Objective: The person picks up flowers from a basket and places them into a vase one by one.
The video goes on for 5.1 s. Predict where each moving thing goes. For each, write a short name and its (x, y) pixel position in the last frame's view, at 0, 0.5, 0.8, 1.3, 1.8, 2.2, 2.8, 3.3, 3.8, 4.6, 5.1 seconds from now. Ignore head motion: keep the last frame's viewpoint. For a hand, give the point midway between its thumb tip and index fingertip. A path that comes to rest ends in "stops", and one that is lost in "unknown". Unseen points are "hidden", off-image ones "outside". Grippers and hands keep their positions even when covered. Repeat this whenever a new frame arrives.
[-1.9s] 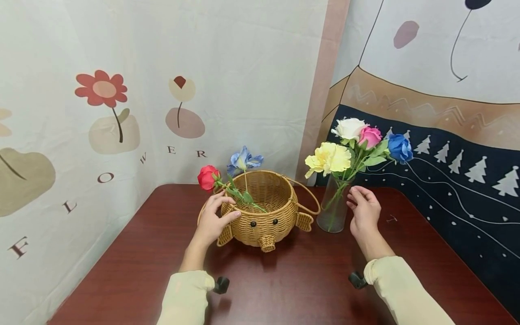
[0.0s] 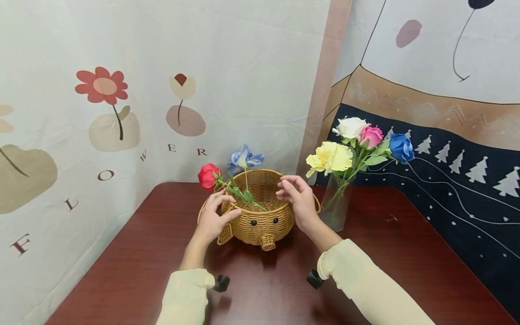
red artificial rose: (210, 176) (210, 176) (210, 176) (210, 176) (210, 176) (211, 177) (208, 170) (212, 165) (224, 155) (265, 133) (268, 128)
right hand: (276, 180) (265, 169) (258, 169) (249, 176) (244, 183) (244, 182) (245, 185) (244, 188) (247, 190) (253, 182) (256, 176)

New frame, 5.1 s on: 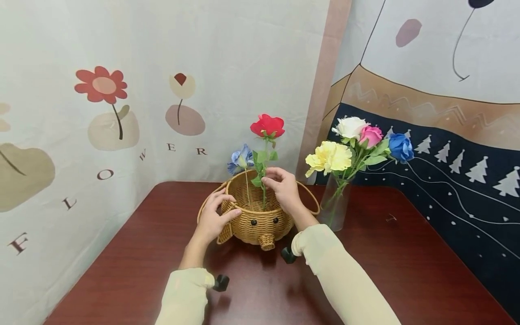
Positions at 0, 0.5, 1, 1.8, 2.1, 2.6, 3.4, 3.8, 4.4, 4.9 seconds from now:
red artificial rose: (267, 127) (292, 123) (320, 112) (360, 105) (367, 116) (392, 108) (460, 80) (465, 98) (442, 124) (421, 139)
right hand: (255, 176) (269, 171) (283, 163) (313, 158) (318, 166) (340, 159) (381, 135) (383, 139) (372, 153) (358, 164)

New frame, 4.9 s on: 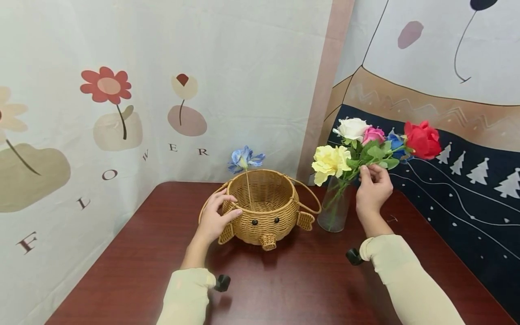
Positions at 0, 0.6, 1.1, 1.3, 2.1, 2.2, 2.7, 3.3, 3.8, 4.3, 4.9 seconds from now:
red artificial rose: (422, 141) (408, 141) (401, 141) stops
right hand: (360, 165) (354, 167) (350, 171) (349, 173) (345, 186) (341, 188) (320, 194) (298, 190) (282, 181) (264, 168) (249, 172)

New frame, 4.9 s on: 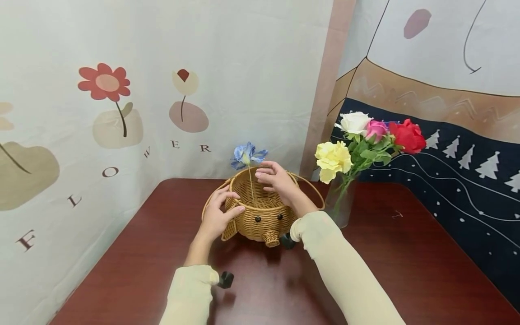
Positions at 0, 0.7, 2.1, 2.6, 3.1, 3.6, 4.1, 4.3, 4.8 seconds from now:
light blue artificial iris: (249, 155) (249, 156) (215, 162) (210, 168) (214, 166) (229, 142) (251, 125) (260, 123) (269, 121)
right hand: (251, 168) (240, 180) (240, 177) (237, 183) (241, 176) (246, 171) (256, 166) (257, 165) (261, 165)

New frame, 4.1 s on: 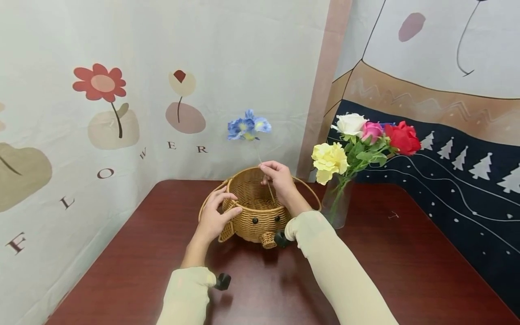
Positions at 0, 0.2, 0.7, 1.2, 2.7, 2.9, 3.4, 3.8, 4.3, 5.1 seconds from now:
light blue artificial iris: (248, 126) (257, 124) (266, 122) (295, 119) (368, 128) (380, 128) (411, 110) (427, 99) (455, 98) (458, 131)
right hand: (253, 167) (254, 167) (258, 166) (270, 163) (320, 167) (328, 167) (358, 152) (373, 139) (386, 134) (389, 151)

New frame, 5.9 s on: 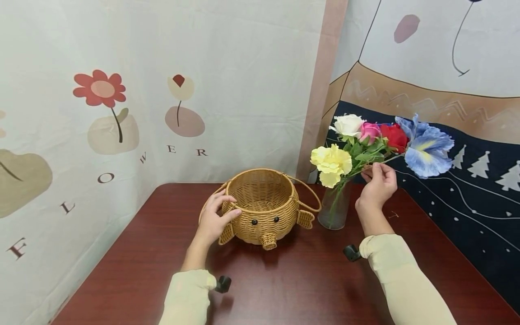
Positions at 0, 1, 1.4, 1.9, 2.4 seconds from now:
light blue artificial iris: (426, 147) (398, 147) (394, 148) stops
right hand: (370, 163) (354, 167) (352, 169) (351, 174) (348, 186)

